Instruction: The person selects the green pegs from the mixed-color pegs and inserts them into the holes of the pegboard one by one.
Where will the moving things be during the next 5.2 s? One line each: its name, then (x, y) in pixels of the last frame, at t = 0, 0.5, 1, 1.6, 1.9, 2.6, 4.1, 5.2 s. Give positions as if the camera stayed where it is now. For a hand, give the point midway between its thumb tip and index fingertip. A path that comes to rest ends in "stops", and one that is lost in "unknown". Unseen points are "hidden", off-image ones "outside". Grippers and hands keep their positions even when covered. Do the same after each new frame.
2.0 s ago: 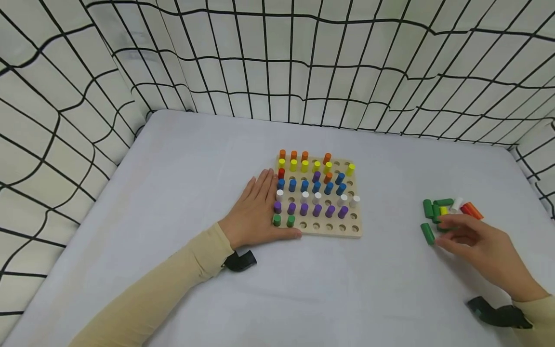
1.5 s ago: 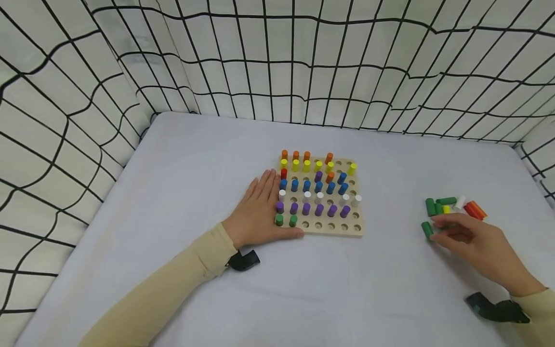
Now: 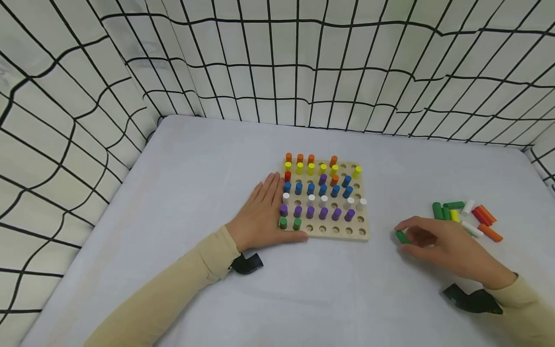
green wooden peg: (402, 237) (381, 224) (364, 216) (346, 213) (335, 214) (322, 217) (309, 224) (310, 225)
right hand: (386, 241) (367, 225) (351, 215) (333, 214) (322, 215) (309, 219) (298, 226) (301, 224)

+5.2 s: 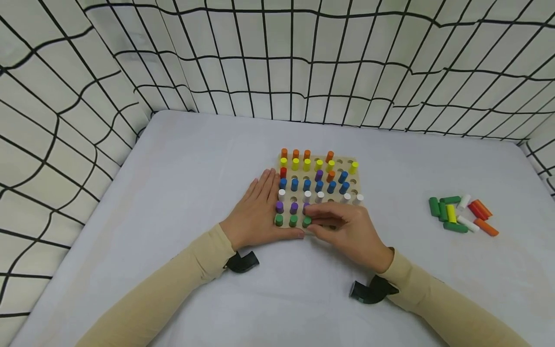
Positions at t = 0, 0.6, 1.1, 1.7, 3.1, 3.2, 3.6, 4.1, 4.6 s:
green wooden peg: (434, 206) (434, 206) (434, 206) (434, 206) (434, 206) (435, 206) (421, 203) (410, 201) (410, 206)
right hand: (297, 222) (308, 210) (343, 194) (399, 182) (421, 191) (423, 191) (416, 196) (397, 199) (393, 203)

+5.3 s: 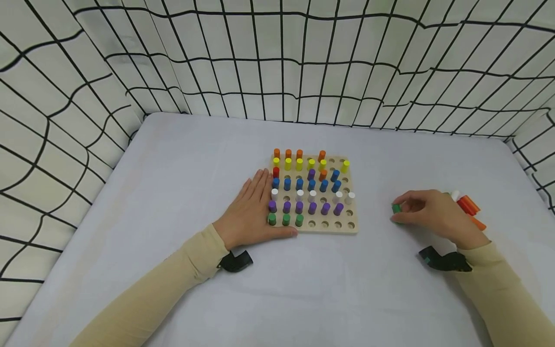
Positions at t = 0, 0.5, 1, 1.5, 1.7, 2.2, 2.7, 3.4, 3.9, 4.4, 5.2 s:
green wooden peg: (396, 209) (389, 210) (379, 206) (359, 207) (350, 208) (331, 213) (319, 217) (316, 220) (315, 219) stops
right hand: (380, 213) (373, 210) (364, 204) (348, 204) (339, 206) (320, 210) (311, 214) (308, 220) (306, 220) (304, 224) (360, 195)

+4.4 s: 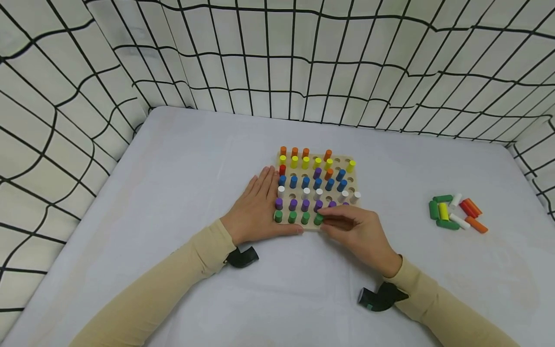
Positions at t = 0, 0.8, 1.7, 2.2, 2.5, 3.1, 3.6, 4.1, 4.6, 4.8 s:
green wooden peg: (434, 210) (434, 210) (434, 210) (434, 210) (433, 209) (420, 209) (406, 210) (386, 212) (369, 219) (361, 217)
right hand: (311, 222) (368, 194) (423, 190) (423, 196) (419, 201) (401, 207) (388, 213) (371, 212) (355, 214) (348, 213)

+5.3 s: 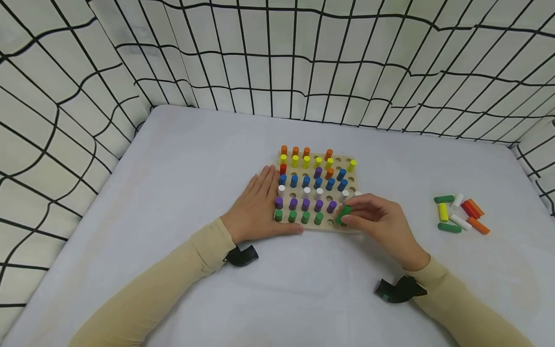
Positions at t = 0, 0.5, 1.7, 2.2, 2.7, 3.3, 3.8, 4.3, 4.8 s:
green wooden peg: (343, 215) (337, 217) (333, 220) stops
right hand: (333, 213) (328, 216) (327, 218) (365, 199) (423, 180) (433, 179) (432, 186) (427, 191) (423, 192)

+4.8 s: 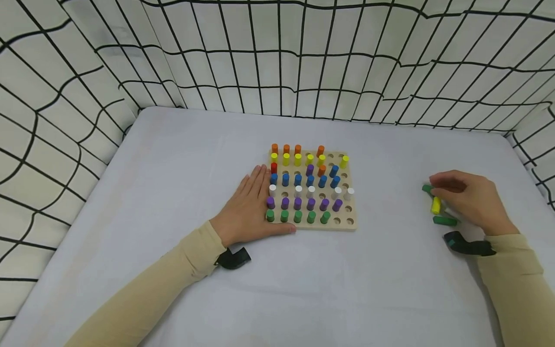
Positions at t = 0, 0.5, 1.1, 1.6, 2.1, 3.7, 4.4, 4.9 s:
green wooden peg: (429, 190) (425, 189) (421, 182) (410, 188) (389, 198) (343, 215) (339, 218) (339, 218)
right hand: (417, 186) (410, 189) (406, 182) (395, 185) (374, 194) (332, 214) (334, 217) (398, 203)

